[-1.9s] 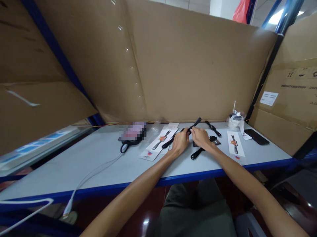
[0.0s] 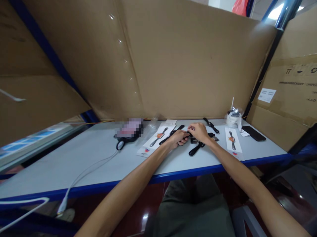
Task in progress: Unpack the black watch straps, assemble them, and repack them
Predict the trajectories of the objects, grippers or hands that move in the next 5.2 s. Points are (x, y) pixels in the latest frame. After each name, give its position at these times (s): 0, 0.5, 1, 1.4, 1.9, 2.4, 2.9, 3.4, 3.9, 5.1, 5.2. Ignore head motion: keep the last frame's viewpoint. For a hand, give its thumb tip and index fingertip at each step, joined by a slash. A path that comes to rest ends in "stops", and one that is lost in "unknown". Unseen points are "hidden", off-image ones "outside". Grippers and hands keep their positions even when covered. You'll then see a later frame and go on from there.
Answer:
left hand: (190, 135)/(188, 135) (191, 135)/(187, 135) (191, 136)/(188, 135) (192, 132)/(187, 135) (188, 129)/(188, 133) (185, 126)/(186, 133) (186, 131)/(186, 133) (189, 134)/(187, 134) (186, 135)/(191, 130) stops

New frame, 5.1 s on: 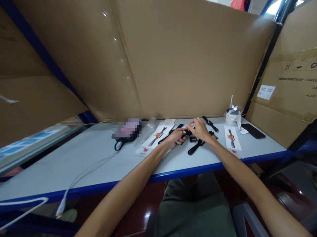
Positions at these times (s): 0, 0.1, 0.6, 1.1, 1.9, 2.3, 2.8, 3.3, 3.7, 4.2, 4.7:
black strap-shaped tool (first): (188, 132) (188, 132) (188, 133) (188, 132) (187, 132) (186, 127) (186, 125) (186, 128) (187, 128) (186, 130) (187, 127)
left hand: (185, 134)/(190, 129) (185, 134)/(190, 129) (186, 134)/(189, 129) (185, 135)/(189, 129) (185, 134)/(189, 128) (184, 129)/(186, 123) (182, 127)/(185, 121) (183, 129)/(186, 122) stops
right hand: (185, 126)/(186, 129) (185, 126)/(186, 129) (185, 125)/(188, 131) (186, 125)/(188, 130) (187, 123)/(189, 130) (195, 118)/(194, 124) (192, 125)/(190, 126) (189, 126)/(187, 127) (190, 126)/(185, 124) (190, 128)/(184, 126) (194, 124)/(189, 121)

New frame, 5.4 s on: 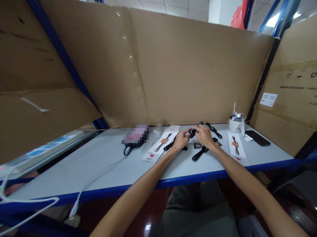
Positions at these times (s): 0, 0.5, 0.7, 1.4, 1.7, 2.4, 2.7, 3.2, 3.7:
black strap-shaped tool (first): (192, 133) (192, 134) (192, 134) (191, 134) (192, 133) (192, 133) (191, 134) (186, 129) (187, 134)
left hand: (190, 134)/(192, 129) (191, 135)/(194, 135) (191, 135)/(194, 135) (190, 136)/(193, 132) (189, 136)/(192, 131) (190, 136)/(191, 132) (189, 136)/(190, 132) (184, 133)/(186, 132) (185, 135)/(185, 133)
right hand: (197, 132)/(191, 127) (197, 132)/(191, 129) (195, 131)/(192, 130) (193, 133)/(193, 133) (193, 131)/(193, 134) (194, 131)/(192, 136) (193, 132)/(191, 138) (192, 148)/(189, 152) unknown

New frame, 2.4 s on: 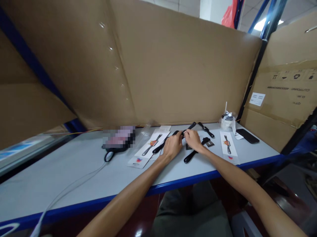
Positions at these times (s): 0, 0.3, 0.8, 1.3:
black strap-shaped tool (first): (183, 134) (182, 134) (177, 130) (179, 135)
left hand: (181, 136)/(182, 132) (180, 137)/(182, 133) (175, 134)/(178, 132) (176, 136)/(176, 134)
right hand: (185, 132)/(183, 136) (185, 132)/(182, 138) (182, 151)/(179, 155) unknown

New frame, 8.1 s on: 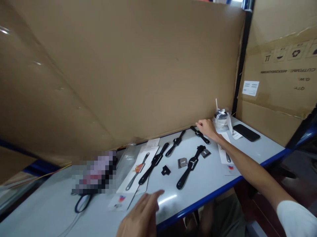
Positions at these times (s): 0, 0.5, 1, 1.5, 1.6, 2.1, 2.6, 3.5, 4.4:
black strap-shaped tool (second): (156, 161) (158, 157) (144, 151) (146, 156) (149, 155) (155, 153) (160, 151) (164, 153) (156, 151)
square gray metal plate: (183, 163) (183, 163) (183, 163) (183, 163) (183, 163) (180, 158) (176, 148) (163, 153) (154, 151)
small black cap piece: (166, 170) (166, 170) (166, 170) (166, 170) (166, 170) (166, 170) (166, 170) (166, 170) (168, 163)
left hand: (152, 196)/(161, 184) (156, 160)/(152, 161) (150, 151)/(148, 155) (151, 154)/(150, 155) (153, 155)/(152, 154) (155, 151)/(158, 154) (158, 147)/(165, 153) (163, 151)/(166, 159) (158, 151)/(156, 157)
right hand: (197, 123)/(199, 129) (197, 127)/(200, 131) (168, 172)/(166, 164) (179, 155)/(179, 148) (183, 160)/(183, 152) (183, 162)/(179, 157) (174, 148)/(179, 147) (165, 152)/(171, 154) (174, 165)/(176, 163)

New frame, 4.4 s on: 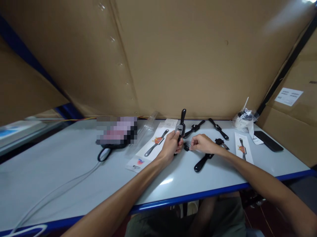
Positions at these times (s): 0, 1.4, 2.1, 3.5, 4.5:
black strap-shaped tool (second): (180, 130) (186, 135) (184, 136) (189, 138) (190, 138)
small black cap piece: (187, 146) (187, 134) (184, 135) (190, 138) (190, 137)
left hand: (181, 131)/(179, 136) (185, 135)/(184, 140) (183, 137)/(182, 140) (192, 137)/(186, 143) (191, 138)/(188, 142)
right hand: (191, 149)/(193, 148) (198, 123)/(203, 129) (212, 156)/(207, 151) (201, 144)/(199, 145) (199, 137)/(188, 134)

